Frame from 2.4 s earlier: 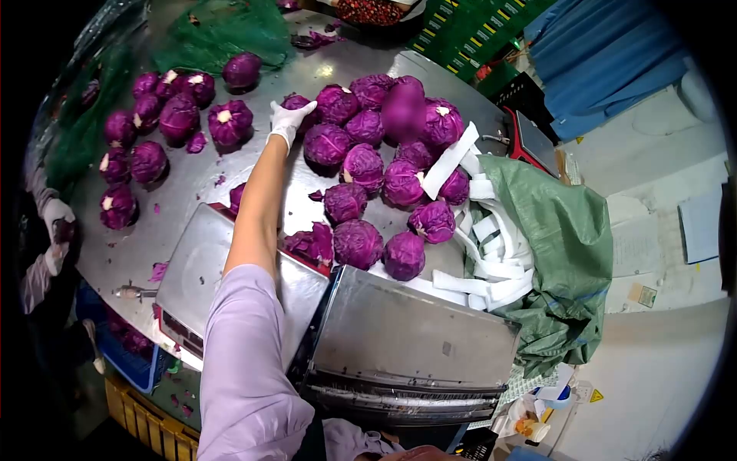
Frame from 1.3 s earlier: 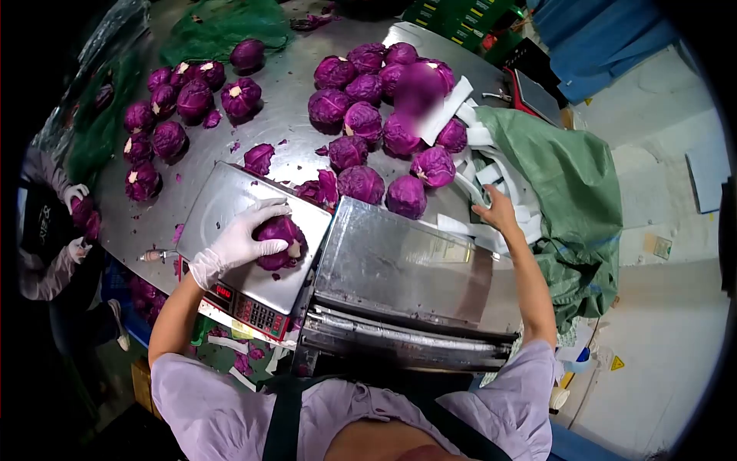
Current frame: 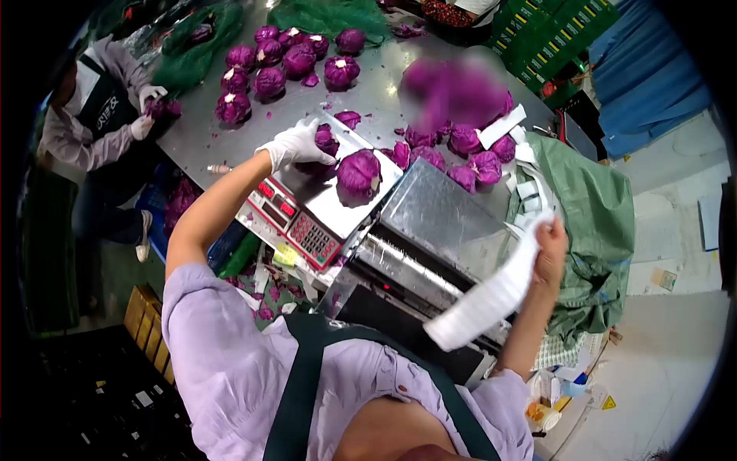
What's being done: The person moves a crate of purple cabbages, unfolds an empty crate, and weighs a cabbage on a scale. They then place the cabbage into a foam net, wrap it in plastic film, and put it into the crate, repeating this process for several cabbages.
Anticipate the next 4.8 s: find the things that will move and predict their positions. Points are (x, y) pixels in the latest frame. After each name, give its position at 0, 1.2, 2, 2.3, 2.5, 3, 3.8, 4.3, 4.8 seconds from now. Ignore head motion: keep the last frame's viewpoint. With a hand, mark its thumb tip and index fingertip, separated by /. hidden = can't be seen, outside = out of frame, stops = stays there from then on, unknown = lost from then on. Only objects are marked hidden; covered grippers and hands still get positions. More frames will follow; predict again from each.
purple cabbage: (359, 174) (359, 174) (359, 174) (359, 174) (344, 159) (348, 167) (346, 177) (346, 177) (349, 185)
purple cabbage: (321, 142) (315, 159) (315, 159) (315, 159) (301, 161) (308, 173) (308, 184) (312, 183) (314, 188)
white foam net: (495, 294) (356, 213) (322, 157) (312, 162) (305, 169) (303, 169) (303, 171) (293, 182) (303, 189)
left hand: (331, 163)/(315, 122) (316, 212)/(307, 209) (290, 141)/(306, 142) (288, 142)/(308, 149) (294, 140)/(309, 143) (294, 143)/(308, 152) (303, 162)/(301, 163) (289, 174)/(290, 177) (291, 181)/(289, 184)
right hand: (536, 223)/(538, 212) (435, 191)/(436, 184) (385, 156)/(375, 159) (374, 149)/(355, 149) (364, 144)/(344, 137) (373, 160)/(350, 152) (382, 171)/(365, 169) (360, 216)/(353, 209) (356, 196)/(359, 167)

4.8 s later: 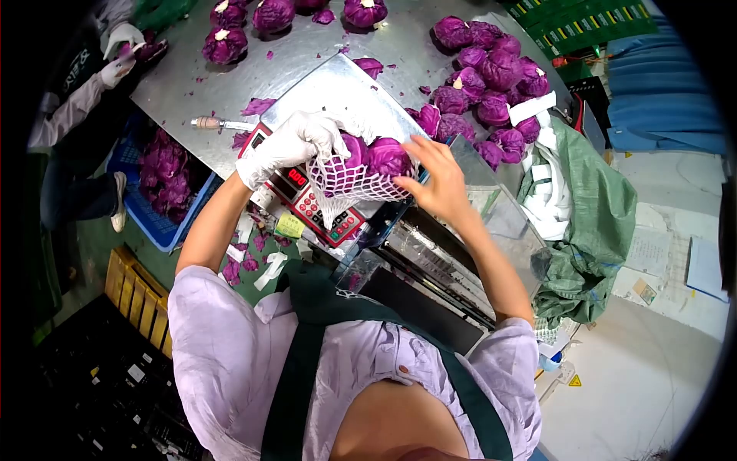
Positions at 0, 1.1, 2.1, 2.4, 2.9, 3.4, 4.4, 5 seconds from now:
purple cabbage: (389, 166) (395, 154) (416, 149) (415, 170) (396, 167) (384, 179) (286, 121) (337, 138)
purple cabbage: (343, 164) (346, 140) hidden hidden hidden hidden (376, 169) (376, 169)
white foam net: (351, 187) (372, 179) (364, 186) stops
left hand: (317, 156)/(316, 162) (334, 199)/(352, 196) (421, 209)/(415, 102) (418, 207)/(422, 126) (402, 205)/(399, 133) (389, 214)/(391, 145) (298, 146)/(271, 90) (343, 172)/(341, 101)
right hand: (398, 182)/(406, 148) (400, 151)/(388, 130) (415, 186)/(452, 114) (421, 180)/(430, 134) (406, 171)/(413, 129) (407, 171)/(394, 150) (369, 167)/(347, 90) (343, 129)/(336, 114)

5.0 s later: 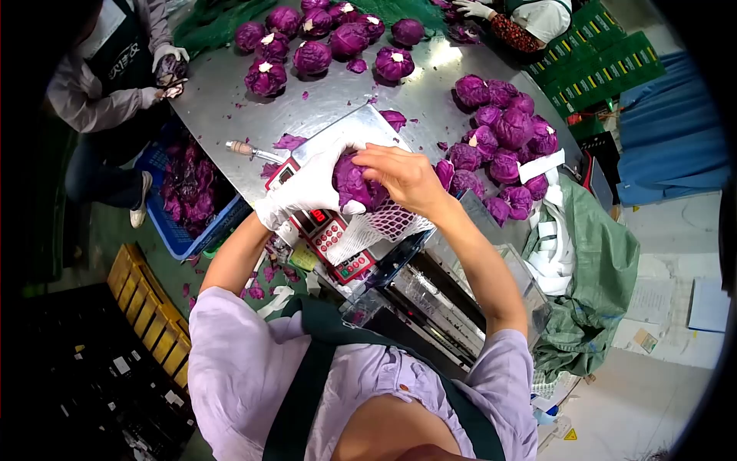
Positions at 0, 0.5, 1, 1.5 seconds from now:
purple cabbage: (359, 181) (346, 150) (349, 161) (331, 141)
left hand: (361, 211)/(366, 149) (362, 186)/(334, 123) (355, 184)/(343, 133) (341, 149)/(324, 117)
right hand: (365, 174)/(361, 159) (473, 109)/(464, 107) (352, 199)/(338, 179) (434, 113)/(448, 100)

